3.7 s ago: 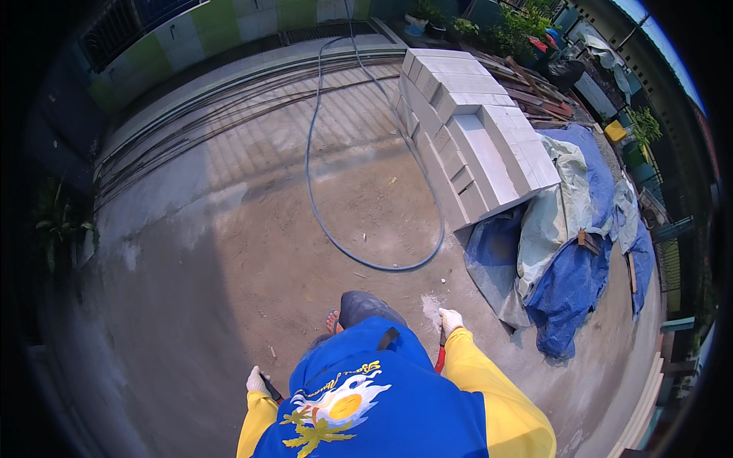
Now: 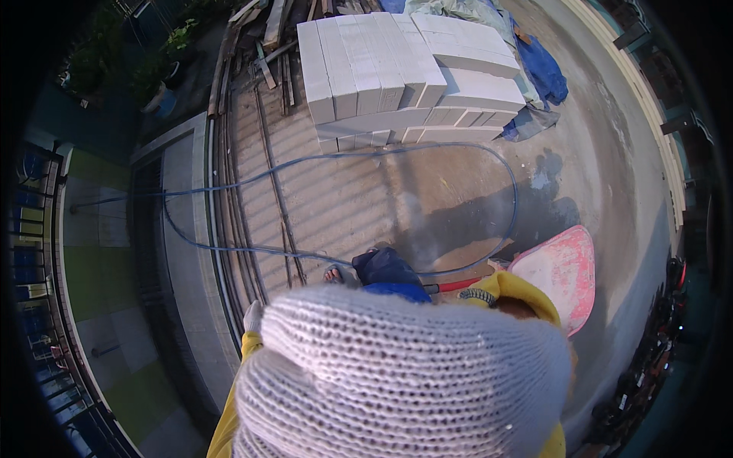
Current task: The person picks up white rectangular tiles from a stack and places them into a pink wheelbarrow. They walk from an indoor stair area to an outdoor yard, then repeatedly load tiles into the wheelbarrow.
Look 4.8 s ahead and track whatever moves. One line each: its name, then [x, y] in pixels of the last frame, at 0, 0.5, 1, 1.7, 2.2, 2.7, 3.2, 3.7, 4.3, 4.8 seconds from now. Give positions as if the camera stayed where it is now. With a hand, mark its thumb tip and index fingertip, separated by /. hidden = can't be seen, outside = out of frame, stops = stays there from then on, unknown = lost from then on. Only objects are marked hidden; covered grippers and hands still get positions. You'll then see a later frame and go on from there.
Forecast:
white rectangular block: [481, 88] [481, 88] [481, 88] [481, 87] [484, 97] [488, 98] [519, 113] [519, 100] [518, 99] [537, 109]
left hand: [253, 298]/[258, 297] [306, 234]/[310, 241] [416, 142]/[413, 149] [443, 100]/[433, 114] [440, 99]/[437, 117] [443, 94]/[437, 107] [481, 99]/[475, 112] [484, 78]/[473, 92] [483, 79]/[473, 94] [436, 91]/[420, 108]
right hand: [319, 404]/[321, 379] [496, 146]/[496, 137] [525, 208]/[520, 213] [519, 99]/[521, 106] [522, 117]/[524, 123] [520, 116]/[517, 117] [550, 145]/[546, 149] [553, 114]/[551, 128] [511, 100]/[508, 81] [526, 113]/[523, 99]

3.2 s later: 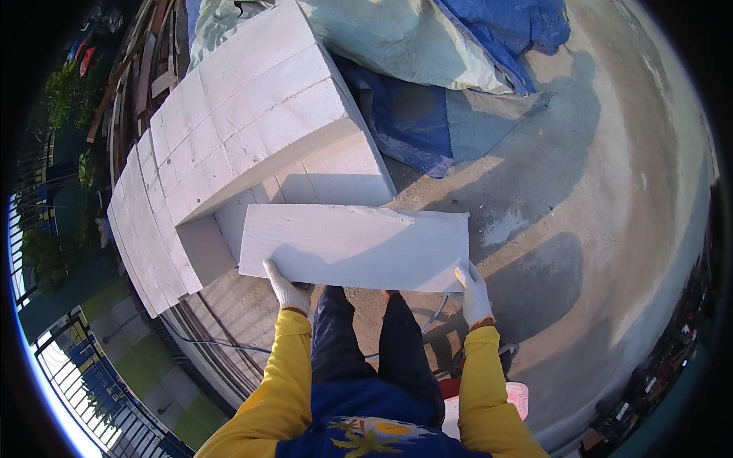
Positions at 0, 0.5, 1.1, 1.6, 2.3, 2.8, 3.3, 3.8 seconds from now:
white rectangular block: [355, 246] [356, 207] [351, 207] [367, 275] outside [464, 451] [458, 445] [454, 448]
left hand: [264, 262]/[283, 255] [281, 171]/[281, 200] [268, 193]/[281, 206] [214, 266]/[224, 272] [340, 271]/[336, 263] [319, 323]/[309, 300] [353, 345]/[338, 316] [492, 429]/[522, 423]
right hand: [460, 268]/[461, 258] [480, 186]/[485, 201] [336, 214]/[315, 173] [347, 272]/[339, 237] outside [452, 434]/[471, 438] [446, 431]/[463, 432] [449, 432]/[464, 434]

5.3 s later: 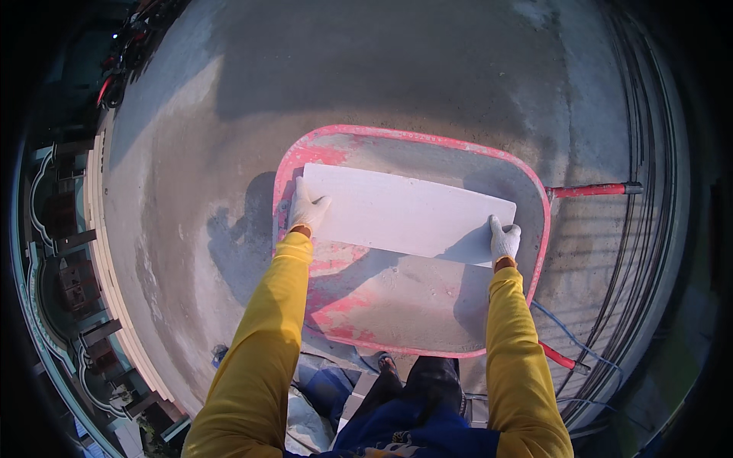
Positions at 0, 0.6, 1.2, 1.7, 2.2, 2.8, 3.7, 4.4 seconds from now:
white rectangular block: [404, 214] [417, 186] hidden hidden hidden hidden [393, 211] [393, 211]
white rectangular block: outside outside outside outside outside outside [393, 397] [402, 375]
left hand: [328, 197]/[299, 178] [381, 376]/[381, 372] [400, 446]/[409, 439] outside/[441, 451] outside outside [365, 452]/[351, 448] outside
right hand: [491, 218]/[505, 228] [492, 251]/[497, 238] [320, 383]/[319, 376] [338, 455]/[318, 443] [344, 449]/outside [354, 449]/[345, 454] [393, 412]/[374, 388] [402, 392]/[388, 369]

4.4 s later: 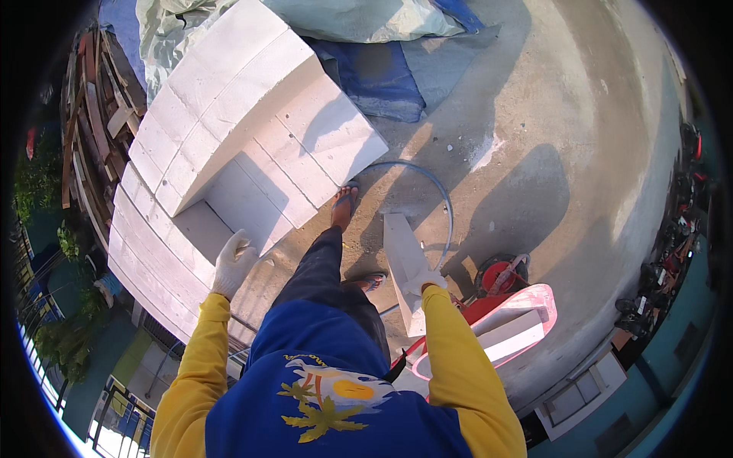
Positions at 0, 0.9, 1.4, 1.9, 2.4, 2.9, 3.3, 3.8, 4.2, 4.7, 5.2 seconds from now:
white rectangular block: [407, 273] [472, 315] [490, 331] [478, 318] [473, 315] [478, 314] [481, 312] [474, 306] [492, 328] stops
white rectangular block: [238, 132] [238, 132] [238, 132] [238, 132] [238, 132] [238, 132] [238, 132] [238, 132] [238, 132] [238, 132] [224, 140]
left hand: [252, 250]/[244, 231] [465, 285]/[466, 281] [512, 317]/[501, 311] [497, 308]/[490, 301] [499, 316]/[493, 304] [515, 308]/[510, 294] [517, 308]/[511, 295] [483, 333]/[483, 320] [320, 260]/[304, 254] [258, 272]/[256, 268] [292, 323]/[298, 324]
right hand: [406, 289]/[425, 270] [462, 391]/[488, 370] [457, 385]/[473, 367] [464, 358]/[455, 349] [431, 364]/[421, 358] [431, 355]/[430, 347] [436, 357]/[428, 345] [457, 353]/[449, 355] [497, 314]/[500, 313] [332, 80]/[355, 70] [306, 71]/[355, 56]

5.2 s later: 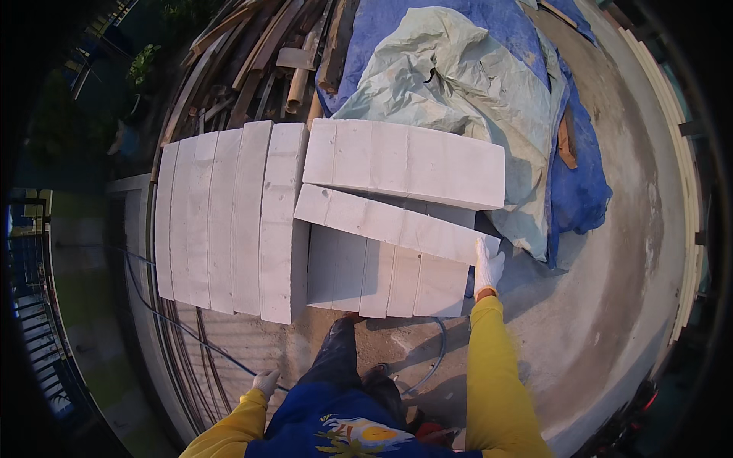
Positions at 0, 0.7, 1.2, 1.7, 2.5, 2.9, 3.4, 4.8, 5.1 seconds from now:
white rectangular block: [395, 224] [382, 262] [395, 355] [426, 356] [425, 374] [414, 431] outside outside outside
left hand: [279, 371]/[280, 374] [347, 317]/[346, 315] [369, 369]/[392, 369] [415, 381]/[412, 387] [373, 254]/[368, 267] [397, 273]/[397, 277] [438, 438]/[434, 437] outside/[441, 457] outside
right hand: [479, 241]/[501, 253] [444, 317]/[457, 282] [412, 432]/[445, 405] [481, 408]/[491, 397] [471, 413]/[465, 413] outside outside outside outside

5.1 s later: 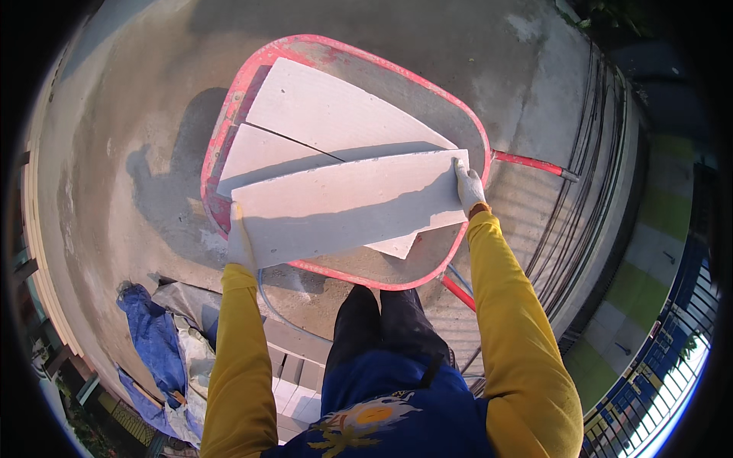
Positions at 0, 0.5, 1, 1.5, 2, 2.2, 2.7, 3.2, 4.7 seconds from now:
white rectangular block: [349, 207] [350, 241] [418, 219] [427, 207] [422, 207] [425, 198] [410, 229] hidden hidden
white rectangular block: [272, 442] [272, 442] [272, 442] [272, 442] [272, 442] [272, 442] [272, 442] [272, 442] [298, 431]
left hand: [234, 210]/[252, 211] [227, 289]/[251, 269] [348, 314]/[363, 297] [375, 297]/[384, 286] [383, 278]/[376, 275] [367, 316]/[365, 307] [357, 417]/[360, 418] [340, 429]/[355, 431] [322, 445]/[333, 441]
right hand: [453, 162]/[458, 174] [444, 159]/[450, 171] [456, 106]/[468, 106] [452, 93]/[463, 94] [448, 98]/[467, 85] [426, 154]/[437, 130] [380, 241]/[397, 207] [242, 377]/[241, 368] [282, 407]/[274, 393]

